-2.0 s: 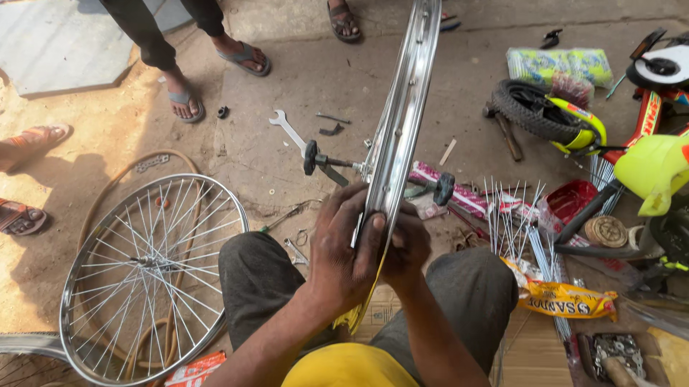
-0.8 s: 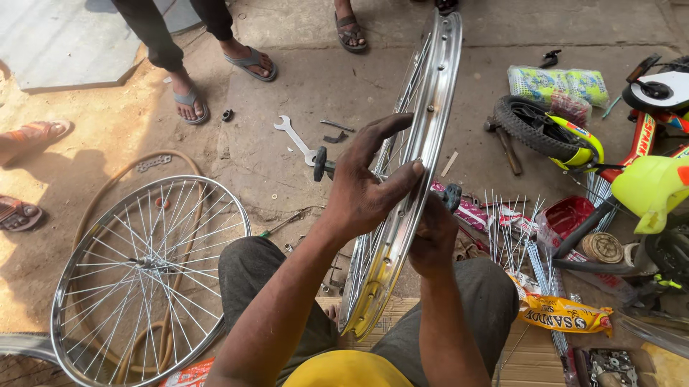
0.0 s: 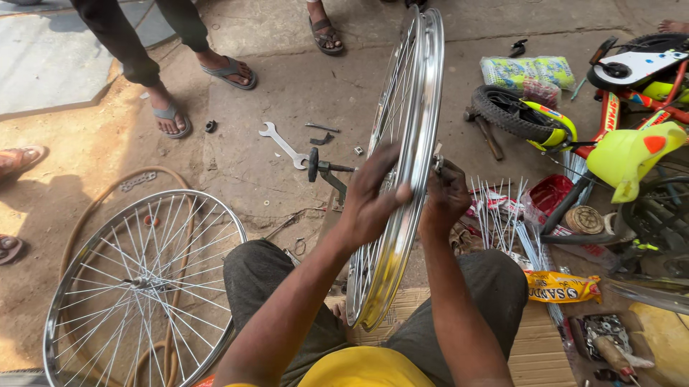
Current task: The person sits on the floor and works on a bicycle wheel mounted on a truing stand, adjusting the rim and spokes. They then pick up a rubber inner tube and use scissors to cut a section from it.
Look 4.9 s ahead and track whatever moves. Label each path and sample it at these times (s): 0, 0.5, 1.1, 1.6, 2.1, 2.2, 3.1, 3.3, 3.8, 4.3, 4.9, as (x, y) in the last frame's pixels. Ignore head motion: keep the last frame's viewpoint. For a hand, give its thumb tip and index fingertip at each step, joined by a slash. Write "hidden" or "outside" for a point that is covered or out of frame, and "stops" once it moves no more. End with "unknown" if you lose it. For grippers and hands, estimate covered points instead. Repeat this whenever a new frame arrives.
chrome spoked bicycle wheel: (396, 172) (396, 176) (396, 177) (402, 173) (382, 168) (382, 168) (382, 168) (381, 171) (378, 171) (381, 174) (391, 171)
metal truing stand with wooden base: (342, 204) (342, 204) (342, 204) (342, 204) (342, 204) (342, 204) (331, 167) (319, 180) (325, 174) (331, 172) (338, 168)
small metal spoke key: (438, 163) hidden hidden hidden (428, 184) (433, 168) (432, 176) (428, 180) (418, 190) hidden hidden
left hand: (398, 195)/(401, 167) (336, 264)/(336, 268) (339, 283)/(338, 281) (350, 284)/(363, 286) (315, 223)/(303, 213) (306, 182)/(291, 167) (331, 176)/(326, 176) (352, 192)/(345, 198) (356, 199)/(354, 187) (354, 198)/(355, 185) (361, 193)/(362, 181)
right hand: (432, 172)/(437, 167) (423, 175)/(423, 173) (426, 171)/(424, 173) (428, 165)/(432, 164) (419, 172)/(424, 169) (418, 170)/(423, 167) (416, 173)/(420, 166) (406, 187)/(411, 170) (404, 187)/(411, 173) (405, 203)/(408, 188) (404, 196)/(412, 183)

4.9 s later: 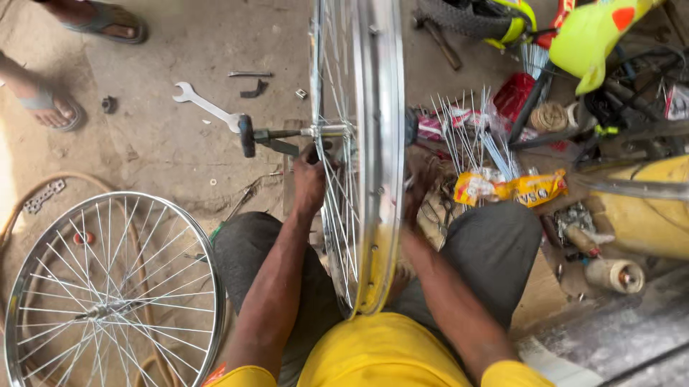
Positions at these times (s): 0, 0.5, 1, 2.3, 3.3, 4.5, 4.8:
chrome spoked bicycle wheel: (357, 133) (347, 132) (353, 134) (351, 138) (347, 134) (13, 287) outside
metal truing stand with wooden base: (293, 154) (292, 151) (292, 156) (293, 163) (292, 159) (312, 157) (312, 157)
small metal spoke key: hidden (400, 158) hidden hidden hidden (312, 217) (211, 274)
left hand: (331, 157)/(328, 142) (328, 151)/(328, 138) (323, 163)/(326, 149) (328, 165)/(330, 155) (326, 167)/(328, 161) (133, 288)/(138, 278) outside
right hand: (379, 150)/(384, 132) (386, 153)/(395, 133) (386, 106)/(391, 88) (387, 149)/(392, 141) (391, 131)/(393, 112) (282, 239)/(279, 222) (189, 309)/(188, 287)

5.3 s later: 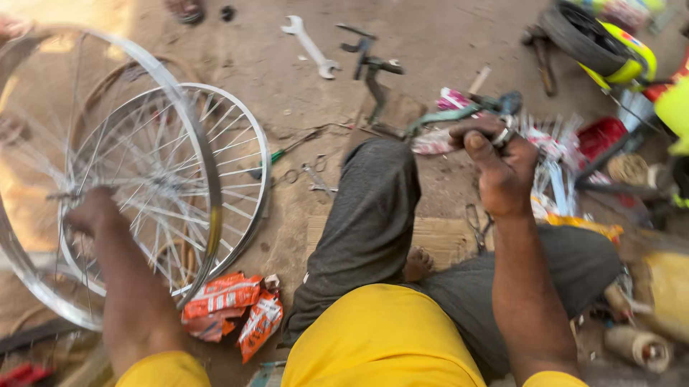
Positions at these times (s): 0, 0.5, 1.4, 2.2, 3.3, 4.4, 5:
chrome spoked bicycle wheel: (102, 185) (381, 99) stops
small metal spoke key: (503, 133) (642, 157) hidden hidden hidden hidden hidden
black rubber inner tube: (598, 172) (598, 172) (598, 172) (655, 202) (636, 188) (547, 193) (521, 192)
red plastic tray: (601, 140) (601, 140) (601, 140) (601, 140) (600, 128) (585, 317) (585, 317)
left hand: (119, 202)/(110, 193) (253, 79)/(242, 70) (535, 202)/(533, 197) (568, 158)/(560, 160) (563, 129)/(558, 126) (529, 204)/(539, 214) (511, 202)/(500, 198)
right hand: (472, 137)/(460, 133) (614, 166)/(632, 149) outside outside/(688, 223) outside (556, 242)/(540, 236) (522, 251)/(506, 242)

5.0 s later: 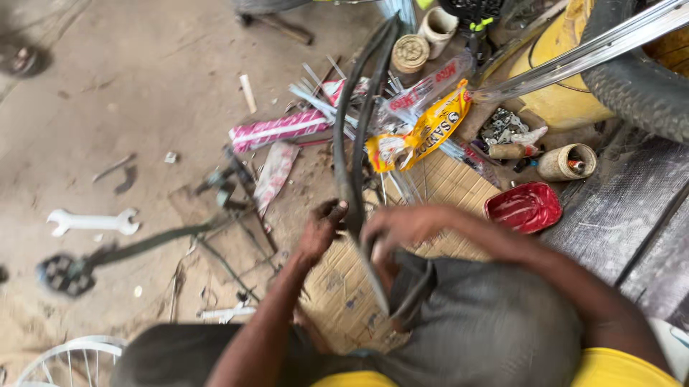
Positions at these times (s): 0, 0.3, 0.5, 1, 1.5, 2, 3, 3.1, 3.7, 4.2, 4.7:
metal truing stand with wooden base: (205, 226) (202, 219) (203, 207) (171, 228) (108, 292) (67, 323) stops
black rubber inner tube: (353, 172) (342, 166) (342, 166) (336, 166) (287, 153) (257, 207) (257, 207) (257, 207) (257, 207) (266, 209) (207, 252)
large metal scissors: (394, 214) (394, 214) (394, 214) (394, 214) (394, 214) (371, 197) (329, 225) (314, 221) (330, 268) (329, 259) (317, 235)
left hand: (343, 206)/(339, 202) (209, 199)/(193, 179) (153, 190)/(138, 184) (49, 246)/(35, 221) outside (220, 215)/(211, 208) (317, 241)/(308, 210) (310, 236)/(309, 220) (249, 230)/(247, 220) (258, 253)/(256, 252) (206, 228)/(212, 230)
right hand: (382, 251)/(367, 250) (400, 117)/(403, 107) (357, 148)/(360, 132) (337, 185)/(346, 182) (272, 167)/(277, 172) (361, 203)/(363, 192) (325, 227)/(316, 210) (319, 233)/(310, 216) (340, 260)/(343, 253) (337, 277)/(335, 260) (334, 268)/(319, 263)

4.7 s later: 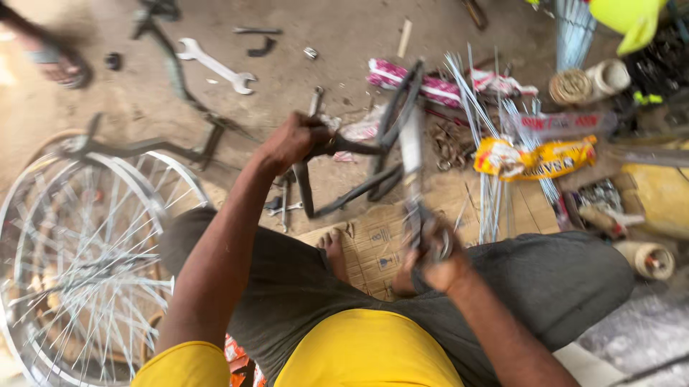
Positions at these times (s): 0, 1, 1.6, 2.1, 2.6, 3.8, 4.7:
black rubber inner tube: (371, 148) (370, 118) (357, 121) (370, 128) (380, 152) (382, 142) (370, 160)
large metal scissors: (416, 199) (353, 183) (342, 187) (361, 183) (473, 98) (404, 190) (452, 159)
left hand: (330, 137)/(330, 143) (313, 132)/(328, 130) (306, 137)/(315, 133) (322, 122)/(329, 125) (390, 161)/(391, 160) (399, 137)/(390, 148) (356, 132)/(363, 134)
right hand: (416, 236)/(404, 224) (387, 239)/(342, 193) (361, 246)/(334, 190) (350, 228)/(356, 183) (429, 137)/(448, 116) (382, 240)/(401, 189) (417, 183)/(434, 165)

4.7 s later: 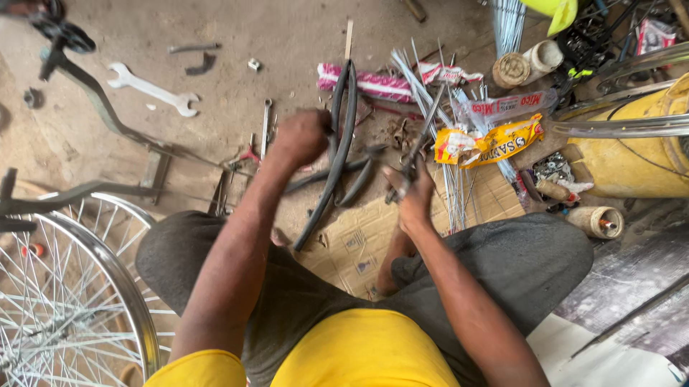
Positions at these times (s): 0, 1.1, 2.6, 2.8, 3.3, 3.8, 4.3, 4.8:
black rubber inner tube: (339, 156) (295, 135) (440, 119) (367, 118) (311, 125) (312, 128) (323, 144) (320, 147)
large metal scissors: (418, 145) hidden (507, 158) (395, 184) (387, 182) (367, 243) (351, 246) (346, 241)
left hand: (321, 130)/(328, 130) (291, 152)/(300, 134) (312, 46)/(309, 50) (327, 124)/(332, 129) (331, 183)/(329, 185) (316, 169)/(324, 171) (327, 179)/(335, 185) (327, 177)/(336, 185)

